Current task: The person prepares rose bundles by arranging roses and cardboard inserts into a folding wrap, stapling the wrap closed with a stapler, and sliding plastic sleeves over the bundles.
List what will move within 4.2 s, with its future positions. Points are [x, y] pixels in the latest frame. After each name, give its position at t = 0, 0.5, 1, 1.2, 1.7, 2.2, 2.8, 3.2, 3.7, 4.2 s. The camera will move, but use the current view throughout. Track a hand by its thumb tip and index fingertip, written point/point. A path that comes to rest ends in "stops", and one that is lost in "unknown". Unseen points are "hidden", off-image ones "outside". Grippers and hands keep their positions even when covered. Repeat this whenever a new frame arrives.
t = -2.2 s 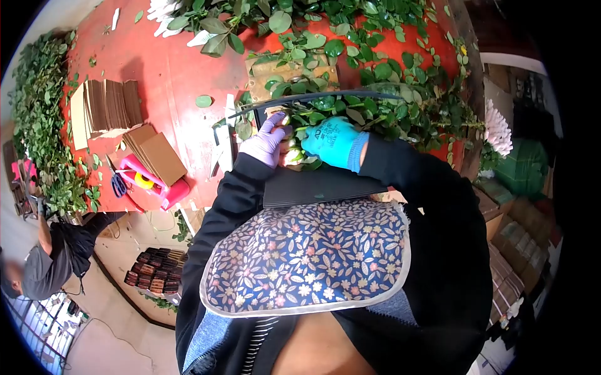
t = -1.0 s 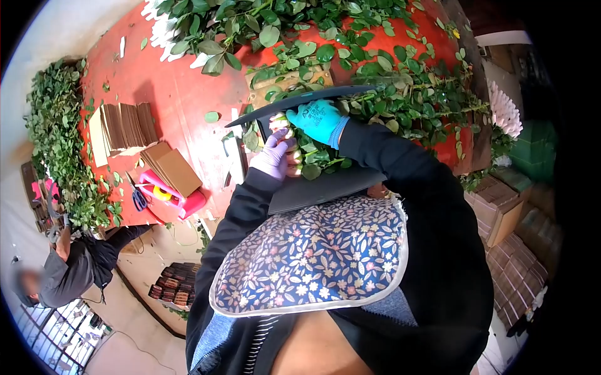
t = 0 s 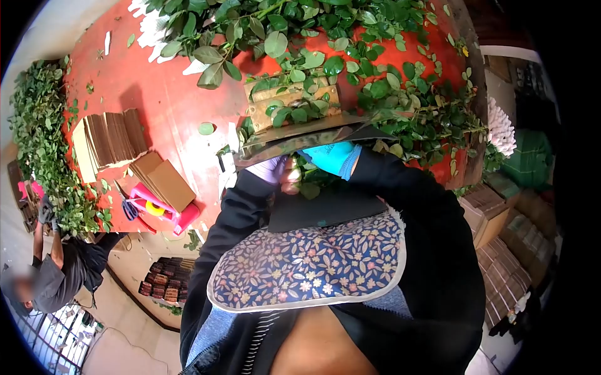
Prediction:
left hand: [277, 158]/[288, 150] [218, 227]/[222, 223] [415, 332]/[441, 329] [443, 322]/[461, 318] outside [347, 373]/outside [324, 189]/[317, 175] [320, 179]/[314, 168] [317, 178]/[312, 169] [333, 260]/[337, 254]
right hand: [299, 146]/[292, 133] [322, 157]/[314, 149] [338, 146]/[333, 138] [349, 158]/[341, 152] [360, 250]/[355, 248] [348, 280]/[352, 278] [374, 249]/[373, 244] [372, 241]/[372, 233] [368, 241]/[368, 233] [372, 225]/[365, 219]

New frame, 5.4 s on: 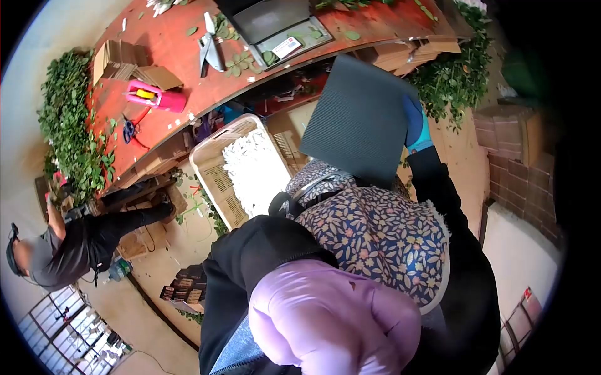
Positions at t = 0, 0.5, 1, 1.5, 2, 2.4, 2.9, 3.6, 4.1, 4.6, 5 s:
black corrugated wrap sheet: [359, 120] [367, 102] [378, 63] [421, 104] hidden outside outside [323, 9] [324, 12] [325, 3] [322, 5]
left hand: outside outside [337, 315]/[363, 313] [326, 140]/[324, 114] outside [241, 50]/[249, 36] [282, 72]/[285, 71] [295, 88]/[287, 94] [296, 86]/[286, 91] [293, 80]/[283, 86] [156, 108]/[130, 107]
right hand: [404, 97]/[395, 90] [415, 90]/[407, 80] [420, 87]/[415, 74] [475, 79]/[471, 76] unknown

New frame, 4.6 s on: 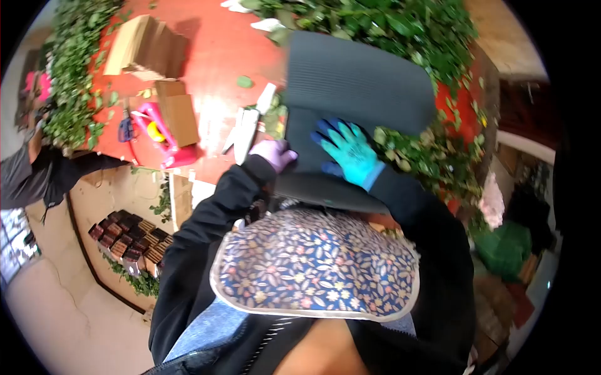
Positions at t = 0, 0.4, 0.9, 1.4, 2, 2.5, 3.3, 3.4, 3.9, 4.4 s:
black corrugated wrap sheet: [347, 105] [345, 108] [349, 108] [362, 86] [351, 99] [352, 91] [362, 90] [363, 92] [356, 96] [352, 98]
brown cardboard insert: hidden [166, 103] [188, 113] [327, 113] [314, 140] stops
left hand: [294, 152]/[283, 151] [171, 116]/[151, 102] [186, 118]/[183, 111] [315, 120]/[316, 110] [305, 134]/[310, 124] [308, 134]/[297, 129] [290, 159]/[285, 143] [289, 157]/[283, 141] [296, 153]/[285, 142] [275, 145]/[277, 139]
right hand: [329, 167]/[317, 133] [326, 167]/[314, 132] [326, 167]/[315, 131] [325, 165]/[324, 132] [334, 163]/[325, 135] [322, 155]/[311, 124] stops

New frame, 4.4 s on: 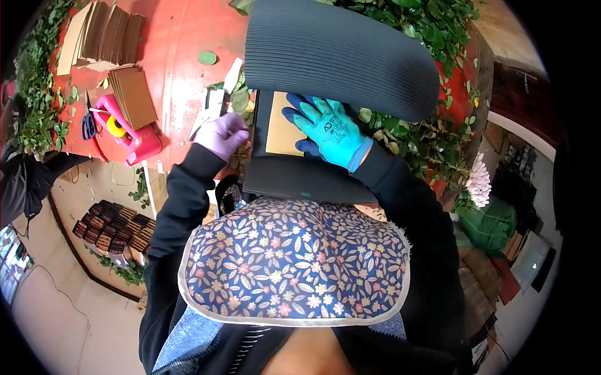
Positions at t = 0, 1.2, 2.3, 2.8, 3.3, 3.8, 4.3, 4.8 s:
black corrugated wrap sheet: [333, 80] [337, 91] [340, 59] stops
bunch of white-sleeved roses: hidden hidden hidden hidden outside outside [300, 8] [299, 14]
left hand: [243, 134]/[245, 127] [291, 134]/[290, 106] [291, 134]/[291, 107] [286, 132]/[286, 110] [289, 133]/[291, 106] [289, 134]/[292, 106] [285, 136]/[287, 111] [285, 135]/[288, 110]
right hand: [301, 143]/[289, 110] [323, 77]/[311, 75] outside unknown

